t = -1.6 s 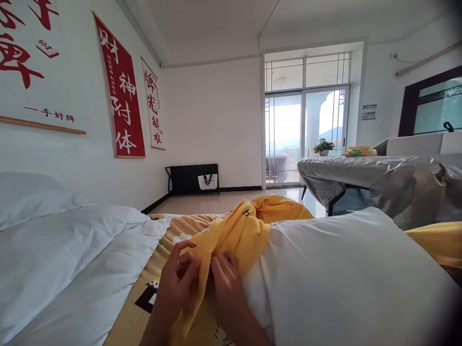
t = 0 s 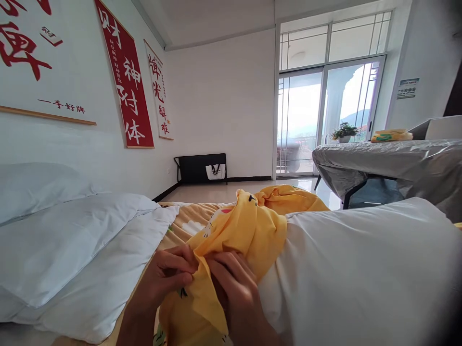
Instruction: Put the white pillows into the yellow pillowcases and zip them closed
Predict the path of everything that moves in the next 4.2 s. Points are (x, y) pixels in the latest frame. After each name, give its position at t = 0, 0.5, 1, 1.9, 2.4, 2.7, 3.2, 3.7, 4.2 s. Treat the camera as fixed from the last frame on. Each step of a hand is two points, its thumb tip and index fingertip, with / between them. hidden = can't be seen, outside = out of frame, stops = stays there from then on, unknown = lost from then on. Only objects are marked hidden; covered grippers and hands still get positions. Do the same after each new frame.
yellow printed pillowcase: (227, 242) (234, 248) (234, 244) (195, 273) (188, 296) (184, 303) (185, 309) (192, 318) (194, 288)
white pillow: (354, 274) (366, 278) (372, 279) (374, 301) (352, 344) outside outside outside outside
left hand: (196, 276)/(198, 281) (176, 293)/(180, 316) outside/(200, 295) (146, 248)/(142, 247) (128, 246)/(138, 240) (114, 253)/(127, 251) (126, 257)/(123, 240) (127, 249)/(122, 251) (150, 250)/(148, 264)
right hand: (210, 270)/(200, 262) (203, 304)/(200, 323) (222, 284)/(210, 281) (223, 244)/(216, 234) (193, 214)/(200, 222) (185, 235)/(206, 237) (140, 229)/(147, 238) (129, 246)/(125, 249) (147, 192)/(160, 203)

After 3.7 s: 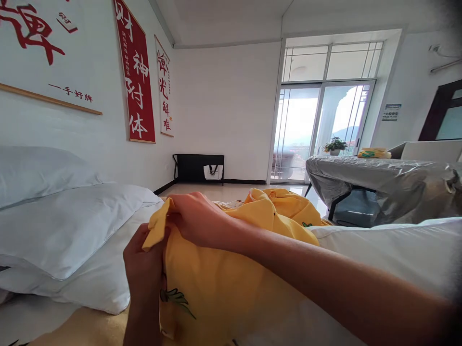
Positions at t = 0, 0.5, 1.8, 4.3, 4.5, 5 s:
yellow printed pillowcase: (227, 274) (226, 255) (231, 248) (225, 227) (212, 220) (210, 209)
white pillow: (346, 288) (345, 291) (429, 314) (323, 287) (304, 274) (316, 273)
left hand: (170, 225)/(162, 227) (187, 227)/(182, 240) (171, 214)/(168, 199) (150, 180)/(140, 184) (149, 191)/(132, 176) (242, 237)/(261, 214)
right hand: (177, 221)/(176, 222) (190, 181)/(201, 190) (194, 182)/(202, 186) (355, 204)/(354, 210) (329, 198)/(326, 204) (332, 200)/(311, 178)

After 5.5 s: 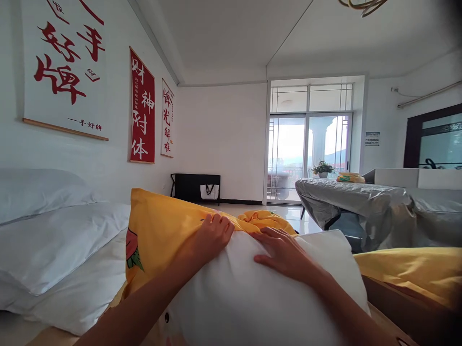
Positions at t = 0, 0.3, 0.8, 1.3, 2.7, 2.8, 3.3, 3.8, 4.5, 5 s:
yellow printed pillowcase: (173, 234) (177, 232) (190, 242) (188, 246) (174, 288) (170, 290) (173, 314) (183, 304) (164, 307) (163, 289)
white pillow: (263, 293) (265, 294) (266, 307) (262, 313) (273, 283) (272, 286) (274, 317) (275, 314) (279, 338) (282, 274)
left hand: (223, 227)/(226, 224) (230, 231)/(232, 231) (236, 261)/(239, 252) (193, 284)/(197, 287) (238, 292)/(231, 289) (237, 293)/(231, 292) (206, 280)/(200, 290) (230, 260)/(212, 275) (233, 311)/(232, 290) (232, 321)/(234, 303)
right hand: (254, 252)/(248, 235) (241, 265)/(235, 248) (240, 253)/(240, 253) (244, 252)/(240, 243) (234, 262)/(224, 261) (231, 268)/(226, 274) outside/(228, 327) (233, 316)/(229, 317) (295, 290)/(304, 297) (303, 242)/(304, 231)

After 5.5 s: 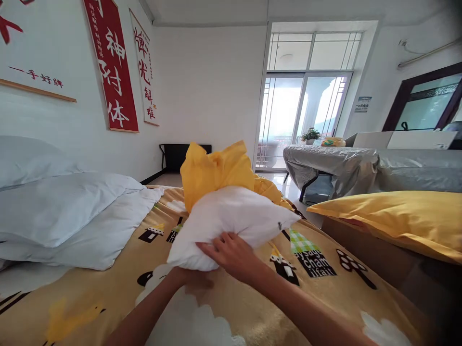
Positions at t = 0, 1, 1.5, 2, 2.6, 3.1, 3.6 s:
yellow printed pillowcase: (219, 173) (221, 199) (228, 200) (230, 228) (228, 249) (229, 218) (224, 198)
white pillow: (227, 219) (231, 255) stops
left hand: (216, 253)/(215, 255) (189, 227)/(197, 224) (177, 209)/(184, 211) (171, 267)/(187, 257) (173, 306)/(180, 314) (168, 217)/(170, 219) (185, 180)/(183, 183)
right hand: (215, 250)/(200, 242) (249, 194)/(239, 195) (297, 194)/(289, 195) (287, 263)/(277, 244) (306, 294)/(293, 285) (291, 207)/(296, 213) (264, 180)/(266, 183)

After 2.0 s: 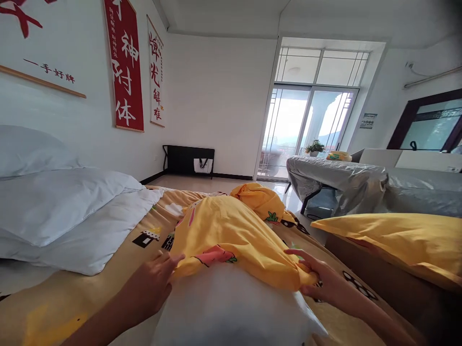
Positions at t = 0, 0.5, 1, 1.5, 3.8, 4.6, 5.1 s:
yellow printed pillowcase: (231, 240) (228, 263) (232, 229) (225, 205) (220, 204) stops
white pillow: (231, 303) (231, 303) (231, 303) (231, 303) hidden (229, 229) (231, 229)
left hand: (164, 280)/(183, 269) (163, 325)/(170, 336) (166, 223)/(168, 225) (186, 183)/(184, 187) unknown
right hand: (292, 285)/(281, 261) (311, 323)/(297, 310) (298, 222)/(302, 228) (268, 190)/(270, 193) unknown

